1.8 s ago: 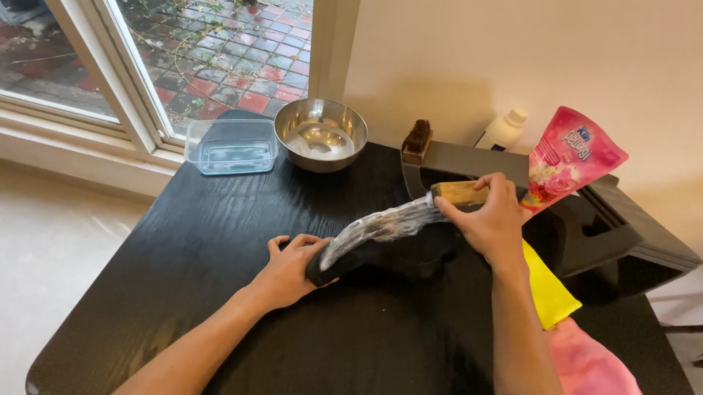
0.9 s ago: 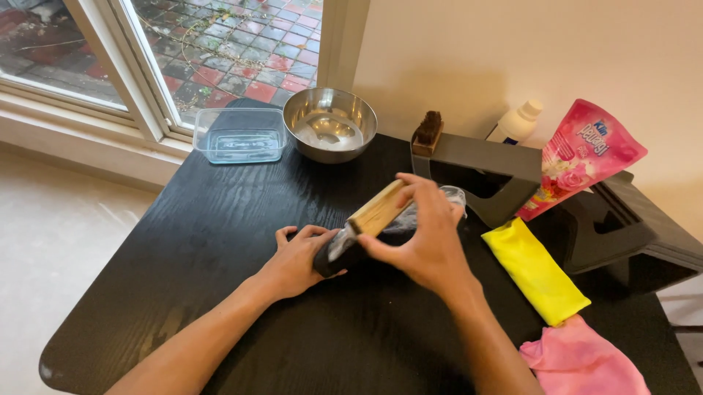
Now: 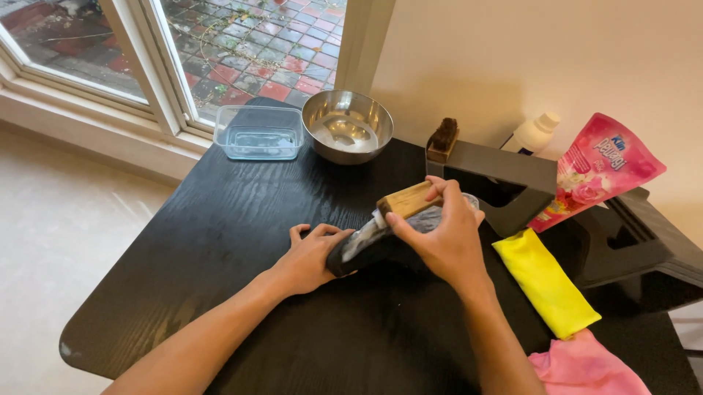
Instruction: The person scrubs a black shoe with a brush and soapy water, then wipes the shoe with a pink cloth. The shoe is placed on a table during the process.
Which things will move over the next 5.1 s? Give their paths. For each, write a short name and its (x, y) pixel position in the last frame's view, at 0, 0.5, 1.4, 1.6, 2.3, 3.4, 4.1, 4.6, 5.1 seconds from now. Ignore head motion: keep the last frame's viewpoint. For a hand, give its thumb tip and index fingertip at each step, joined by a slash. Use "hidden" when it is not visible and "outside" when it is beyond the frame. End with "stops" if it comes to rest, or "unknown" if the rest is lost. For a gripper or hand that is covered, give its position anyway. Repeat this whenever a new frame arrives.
wooden scrub brush with blue bristles: (409, 202) (384, 216) (497, 204) (497, 210) (417, 203) (485, 190) (497, 189) (504, 193) (504, 195)
black shoe: (390, 241) (401, 238) (408, 237) (408, 237) (399, 242) (405, 235) stops
right hand: (388, 221)/(431, 203) (365, 248)/(407, 217) (497, 194)/(521, 204) (503, 195)/(515, 213) (402, 220)/(443, 200) (467, 225)/(508, 199) (481, 222)/(519, 199) (490, 226)/(520, 202) (491, 196)/(528, 197)

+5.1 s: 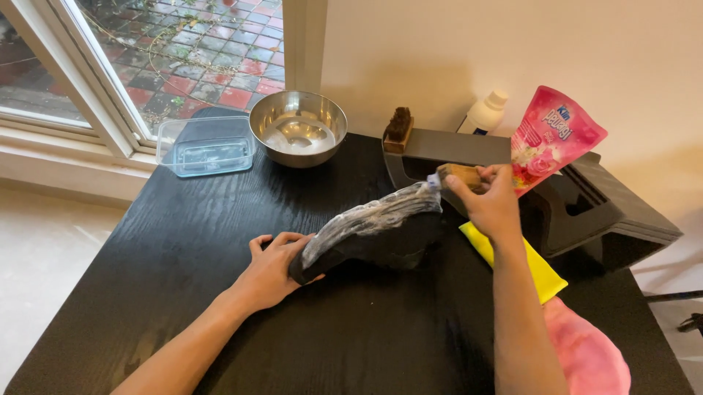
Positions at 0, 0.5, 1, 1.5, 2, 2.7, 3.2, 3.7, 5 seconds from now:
wooden scrub brush with blue bristles: (461, 177) (422, 184) (432, 182) (425, 194) (444, 193) (451, 195) (454, 198) (447, 194) (447, 192)
right hand: (449, 179)/(485, 175) (404, 208)/(446, 181) (409, 200)/(452, 181) (403, 215)/(444, 194) (429, 208)/(461, 202) (445, 204)/(469, 207) (450, 201)/(468, 209) (434, 205)/(463, 203) (439, 199)/(465, 202)

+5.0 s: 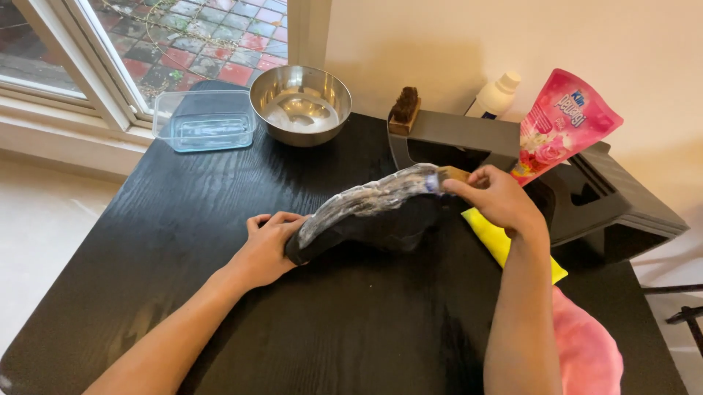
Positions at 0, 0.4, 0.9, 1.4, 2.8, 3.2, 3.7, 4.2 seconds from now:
wooden scrub brush with blue bristles: (451, 178) (448, 169) (456, 162) (439, 161) (340, 199) (335, 204) (337, 195) (302, 229)
black shoe: (369, 213) (369, 212) (369, 210) (368, 211) (370, 216) (369, 220) (369, 216) (378, 191)
right hand: (444, 184)/(469, 188) (430, 177)/(467, 166) (432, 175)/(481, 161) (418, 181)/(461, 159) (330, 241)/(347, 186) (325, 246)/(332, 187) (321, 229)/(339, 174) (291, 272)/(294, 216)

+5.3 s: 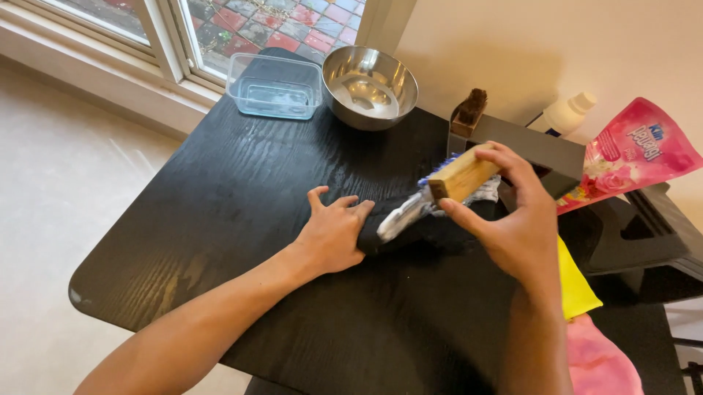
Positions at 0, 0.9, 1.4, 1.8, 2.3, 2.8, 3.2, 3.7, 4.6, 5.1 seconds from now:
wooden scrub brush with blue bristles: (462, 174) (416, 218) (403, 208) (406, 212) (404, 216) (392, 227) (434, 183) (389, 177) (392, 168) (404, 174)
black shoe: (423, 217) (443, 233) (436, 234) (441, 231) (438, 234) (434, 236) (420, 229) stops
left hand: (361, 247)/(369, 204) (361, 260)/(365, 225) (358, 260)/(354, 239) (357, 254)/(355, 231) (357, 254)/(355, 225) (360, 250)/(358, 218) (355, 253)/(358, 225) (359, 255)/(363, 212) stops
right hand: (448, 202)/(477, 155) (405, 264)/(414, 187) (395, 257)/(405, 179) (396, 256)/(416, 195) (390, 262)/(416, 201) (377, 276)/(406, 214) (418, 219)/(448, 156) (379, 218)/(388, 151) (393, 217)/(397, 133) (412, 216)/(408, 142)

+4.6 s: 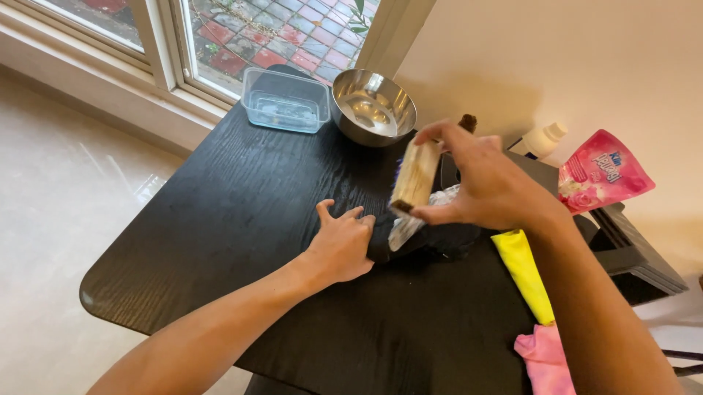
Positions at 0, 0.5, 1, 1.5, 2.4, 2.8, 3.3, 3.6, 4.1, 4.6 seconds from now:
wooden scrub brush with blue bristles: (414, 176) (421, 182) (467, 180) (484, 188) (469, 195) (470, 197) (487, 195) (450, 197) (460, 200) (470, 197)
black shoe: (428, 230) (426, 231) (419, 224) (421, 219) (418, 220) (417, 222) (419, 217) (409, 225) (412, 222) (411, 219)
left hand: (367, 259)/(369, 221) (364, 258)/(367, 220) (363, 253)/(367, 213) (360, 251)/(373, 210) (369, 247)/(375, 212) (372, 244)/(373, 212) (371, 245)/(372, 212) stops
right hand: (416, 218)/(419, 145) (429, 219)/(424, 154) (443, 208)/(484, 165) (463, 204)/(504, 177) (448, 216)/(486, 188) (446, 219)/(485, 191) (463, 209)/(505, 190) (428, 220)/(466, 192) (435, 219)/(476, 193) (445, 216)/(486, 190)

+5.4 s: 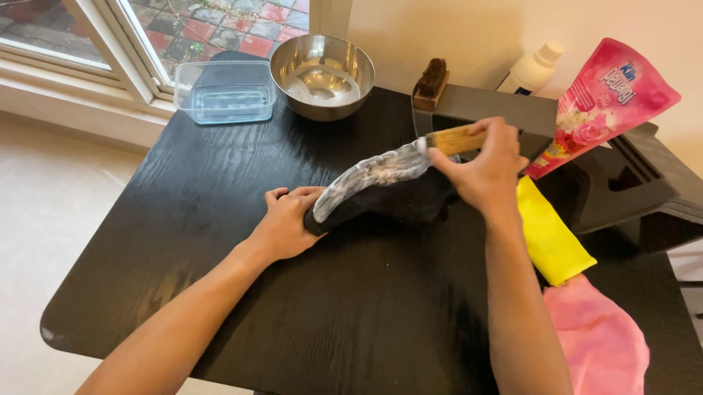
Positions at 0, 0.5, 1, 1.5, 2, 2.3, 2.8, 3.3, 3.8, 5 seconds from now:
wooden scrub brush with blue bristles: (457, 139) (442, 142) (474, 141) (471, 129) (478, 127) (483, 129) (490, 139) (458, 141) (471, 144) (372, 175)
right hand: (430, 157)/(473, 133) (417, 163)/(456, 133) (451, 162)/(492, 140) (451, 164)/(499, 136) (462, 163)/(504, 141) (474, 165)/(506, 141) (476, 147)/(521, 133) (436, 165)/(489, 135) (442, 165)/(498, 138) (352, 212)/(402, 171)

